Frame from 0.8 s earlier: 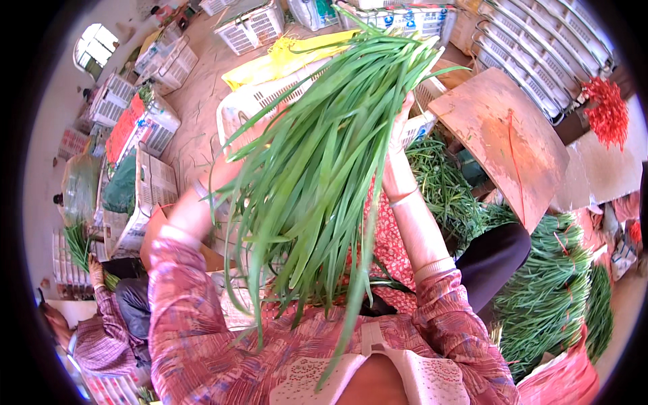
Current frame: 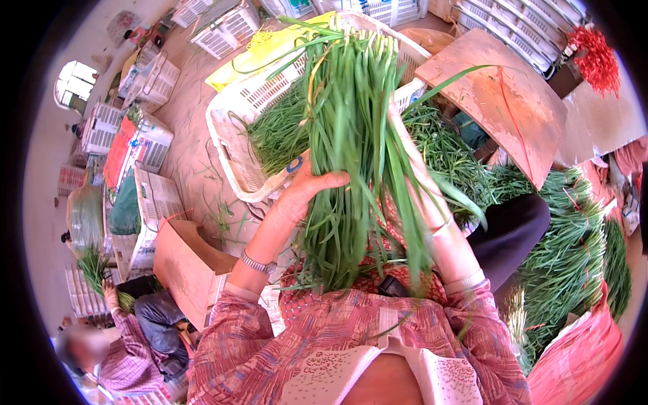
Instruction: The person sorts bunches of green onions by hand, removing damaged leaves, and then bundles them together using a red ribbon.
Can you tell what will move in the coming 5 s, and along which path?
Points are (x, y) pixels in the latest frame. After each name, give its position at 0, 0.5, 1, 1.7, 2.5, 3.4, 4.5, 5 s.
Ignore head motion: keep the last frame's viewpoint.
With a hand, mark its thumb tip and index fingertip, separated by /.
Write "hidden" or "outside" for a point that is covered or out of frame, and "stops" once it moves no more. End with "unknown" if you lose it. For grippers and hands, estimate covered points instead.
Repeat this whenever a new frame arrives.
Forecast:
large bunch of green onions: (352, 142) (340, 107) (352, 106) (360, 116) (339, 110) (351, 106) (355, 111) (346, 111)
left hand: (343, 178)/(342, 151) (331, 164)/(327, 132) (324, 158)/(325, 115) (324, 162)/(332, 123) (290, 131)/(309, 94) (278, 117)/(331, 81) (291, 102)/(362, 81) (282, 107)/(356, 79)
right hand: (407, 108)/(374, 90) (436, 86)/(389, 80) (419, 138)/(421, 118) (509, 174)/(516, 155) (495, 134)/(500, 128) (458, 125)/(454, 126) (441, 102)/(459, 113) (449, 113)/(454, 110)

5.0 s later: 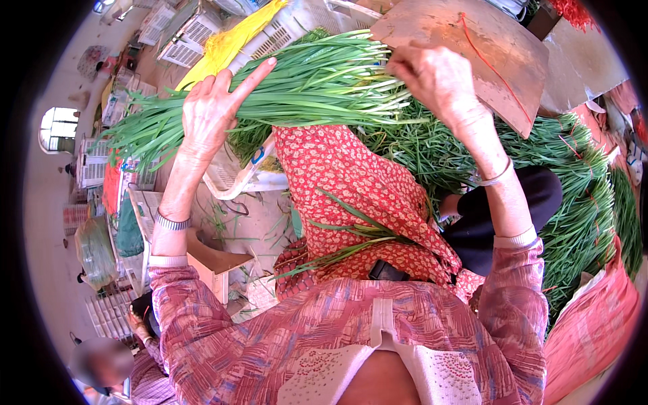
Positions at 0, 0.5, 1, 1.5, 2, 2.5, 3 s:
large bunch of green onions: (278, 93) (278, 96) (277, 96) (275, 93) (280, 89) (283, 91) (261, 88)
left hand: (221, 106)/(275, 60) (222, 102)/(271, 60) (219, 107)/(266, 61) (208, 106)/(253, 63) (215, 100)/(261, 58) (219, 112)/(260, 62) (200, 121)/(229, 68)
right hand: (391, 66)/(398, 63) (367, 93)/(375, 70) (387, 76)/(388, 69) (385, 69)/(400, 68) (366, 76)/(358, 81) (385, 75)/(371, 79) (425, 132)/(428, 111)

